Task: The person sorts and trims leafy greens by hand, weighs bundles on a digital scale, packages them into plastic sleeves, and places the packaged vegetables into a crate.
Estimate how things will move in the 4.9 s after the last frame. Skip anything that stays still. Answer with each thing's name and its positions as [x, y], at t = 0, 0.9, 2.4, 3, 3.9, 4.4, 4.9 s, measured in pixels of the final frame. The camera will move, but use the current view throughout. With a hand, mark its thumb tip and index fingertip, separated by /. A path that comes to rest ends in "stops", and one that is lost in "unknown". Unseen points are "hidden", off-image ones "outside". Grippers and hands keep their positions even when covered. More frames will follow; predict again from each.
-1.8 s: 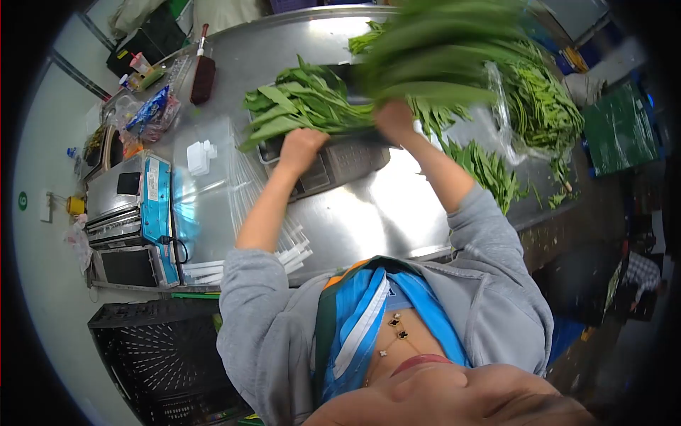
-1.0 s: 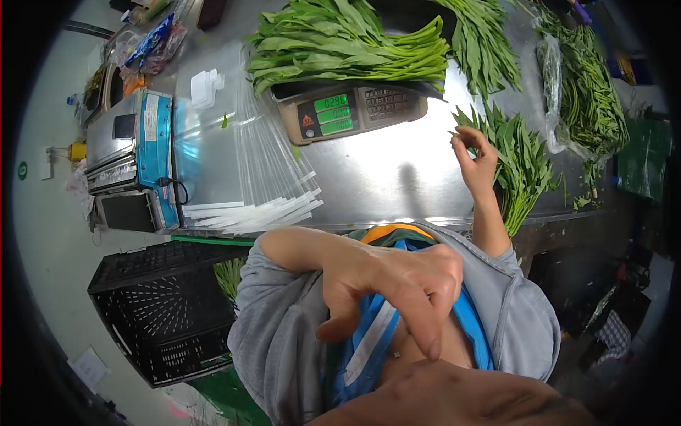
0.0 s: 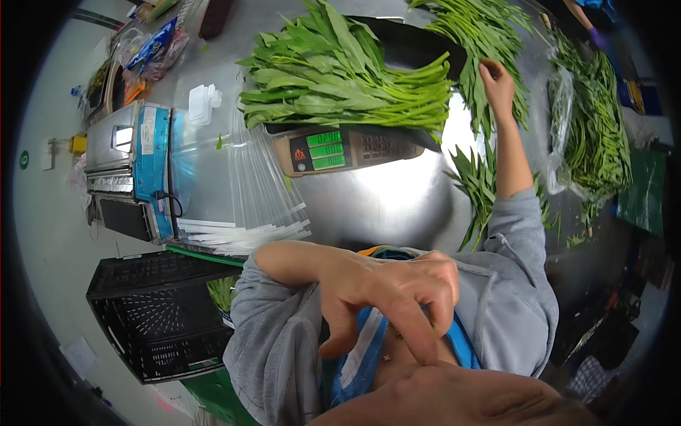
large bundle of leafy greens: [340, 85] [340, 85] [334, 83] [401, 160] hidden hidden [392, 299]
black plastic wrapping sheet: [404, 48] [404, 48] [403, 46] [390, 75] [374, 218] [348, 223] [321, 228]
clear plastic sleeve with blue label: hidden hidden hidden hidden hidden [221, 170] [234, 183]
left hand: [306, 359]/[404, 371] [308, 182]/[358, 155] [279, 139]/[278, 127] [371, 120]/[379, 127] [288, 226]/[287, 216] [226, 192]/[224, 187] [268, 209]/[266, 201]
right hand: [481, 66]/[482, 61] [508, 14]/outside [373, 189]/[374, 163] [454, 166]/[441, 158] [395, 291]/[394, 249] unknown

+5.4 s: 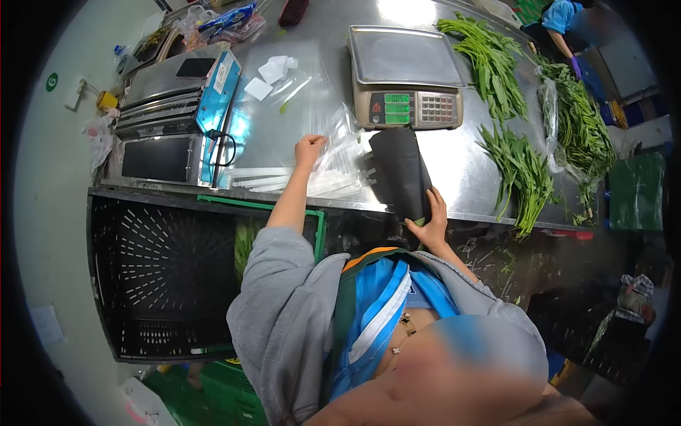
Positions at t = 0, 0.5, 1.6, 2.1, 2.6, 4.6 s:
large bundle of leafy greens: [454, 240] [452, 242] [368, 189] [368, 185] [373, 187] [451, 136]
black plastic wrapping sheet: [400, 174] [375, 188] [329, 166] [328, 161] [336, 165] [559, 33]
clear plastic sleeve with blue label: [317, 122] [308, 114] [335, 131] [332, 132] [354, 159] [455, 139]
left hand: [326, 143]/[323, 141] [337, 149]/[337, 147] [334, 178]/[330, 184] [335, 177]/[336, 189] [344, 220]/[339, 225] [385, 86]/[411, 112]
right hand: [411, 220]/[429, 192] [400, 231]/[402, 202] [378, 165]/[380, 157] [375, 155]/[373, 154] [408, 203]/[415, 203] [607, 97]/[603, 94]

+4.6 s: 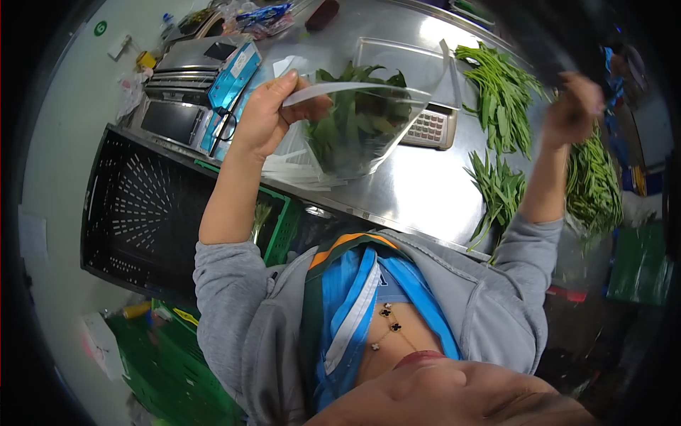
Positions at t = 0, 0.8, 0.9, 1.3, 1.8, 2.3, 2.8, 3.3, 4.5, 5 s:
large bundle of leafy greens: [354, 119] [297, 162] [287, 167] [281, 145] [346, 191] [348, 202] [349, 202] [352, 197] [363, 196] [377, 193]
black plastic wrapping sheet: [543, 43] [425, 78] stops
clear plastic sleeve with blue label: [360, 122] [286, 155] [273, 159] [266, 136] [346, 202] [350, 212] [349, 212] [352, 200] [367, 199] [370, 200]
left hand: [287, 71]/[314, 94] [165, 116]/[184, 102] [144, 144]/[159, 128] [140, 171]/[153, 159] [320, 277]/[328, 279] [315, 275]/[320, 273] [319, 261]/[325, 256] [324, 219]/[315, 205] [323, 216]/[322, 218] [363, 272]/[362, 270]
right hand: [582, 98]/[573, 91] [363, 191]/[351, 171] [368, 224]/[352, 188] [367, 164]/[372, 145] [360, 244]/[358, 239] [381, 311]/[381, 306] [396, 260]/[388, 253] [389, 222]/[396, 207] [457, 176]/[456, 170] [296, 163]/[286, 162]

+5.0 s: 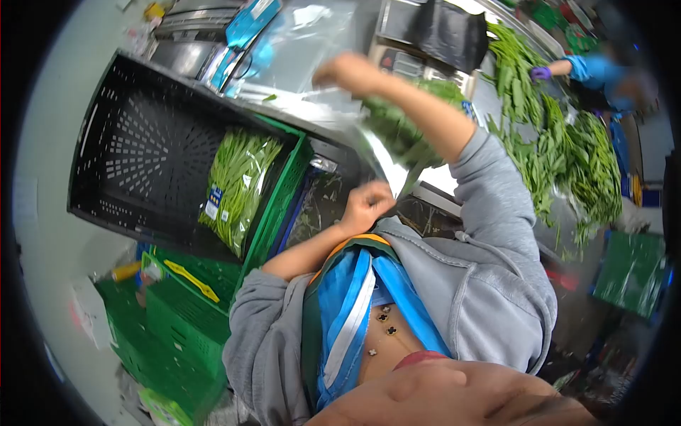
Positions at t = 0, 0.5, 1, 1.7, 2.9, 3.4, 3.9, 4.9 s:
large bundle of leafy greens: [413, 119] [374, 149] [363, 145] [366, 143] [366, 143] [368, 143] [371, 143] [376, 142]
clear plastic sleeve with blue label: [404, 126] [365, 156] [356, 151] [359, 150] [358, 150] [359, 150] [362, 151] [367, 149]
left hand: [390, 204]/[389, 202] [310, 192]/[311, 187] [299, 170]/[305, 163] [334, 148]/[323, 144] [313, 192]/[311, 186] [340, 157]/[334, 157] [321, 167]/[317, 166] [353, 161]/[350, 153]
right hand: [329, 83]/[317, 81] [391, 119]/[391, 114] [392, 130]/[392, 126] [372, 131]/[372, 125] [370, 136]/[368, 125] [373, 143]/[370, 132] [373, 148]/[369, 136] [387, 144]/[386, 137]

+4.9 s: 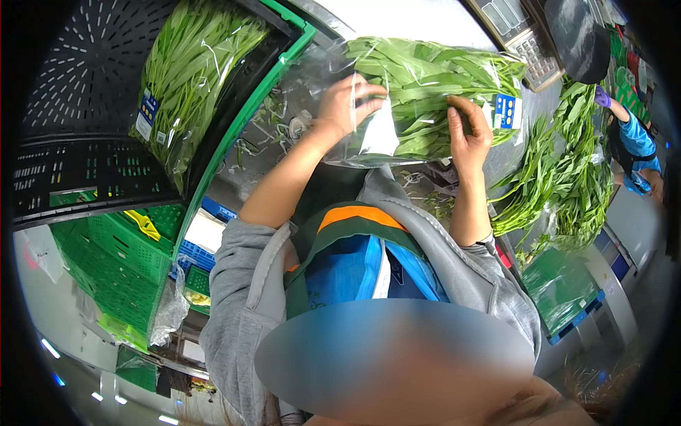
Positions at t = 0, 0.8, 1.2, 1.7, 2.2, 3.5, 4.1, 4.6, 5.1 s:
large bundle of leafy greens: [434, 98] [434, 100] [425, 99] [430, 99] [430, 100] [421, 98] [422, 98] [529, 76] [424, 81]
clear plastic sleeve with blue label: [415, 100] [417, 102] [409, 101] [411, 102] [411, 101] [405, 100] [407, 100] [497, 71] [416, 98]
left hand: [384, 106]/[384, 91] [388, 98]/[386, 89] [301, 127]/[294, 119] [367, 141]/[374, 127] [377, 134]/[377, 123] [314, 156]/[317, 155] [332, 183]/[325, 153] [253, 177]/[277, 144] [321, 199]/[325, 199]
right hand: [450, 111]/[454, 101] [437, 114]/[440, 98] [463, 119]/[467, 109] [458, 122]/[460, 113] [452, 121]/[454, 113] [422, 41]/[427, 38] [422, 39]/[425, 33] [585, 80]/[588, 70] [469, 162]/[475, 159]

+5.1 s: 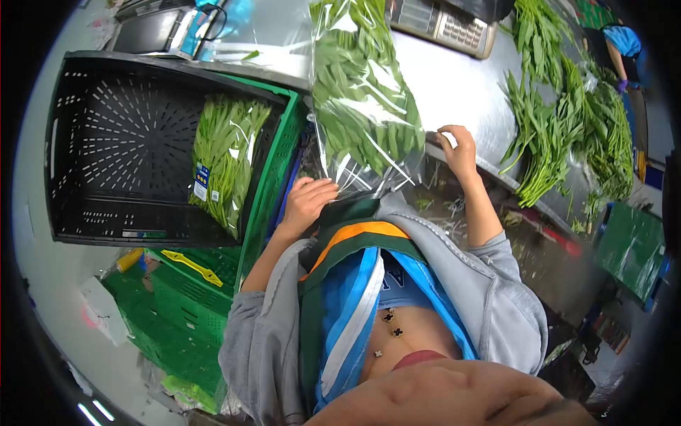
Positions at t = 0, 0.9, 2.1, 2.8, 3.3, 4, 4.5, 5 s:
large bundle of leafy greens: [362, 91] [369, 100] [368, 113] [373, 111] [372, 110] [371, 97] [377, 83] [275, 79]
clear plastic sleeve with blue label: [363, 103] [369, 116] [368, 128] [373, 125] [372, 121] [371, 99] [377, 85] [275, 79]
left hand: [329, 197]/[331, 195] [344, 199]/[348, 201] [317, 210]/[315, 199] [388, 126]/[397, 102] [325, 174]/[329, 161] [317, 134]/[315, 142] [349, 72]/[328, 58] [273, 127]/[264, 104]
right hand: [441, 135]/[443, 130] [413, 184]/[404, 183] [412, 199]/[410, 204] [415, 210]/[414, 211] [428, 189]/[426, 177] [421, 141]/[416, 146] [406, 99]/[426, 83] [354, 110]/[326, 68]

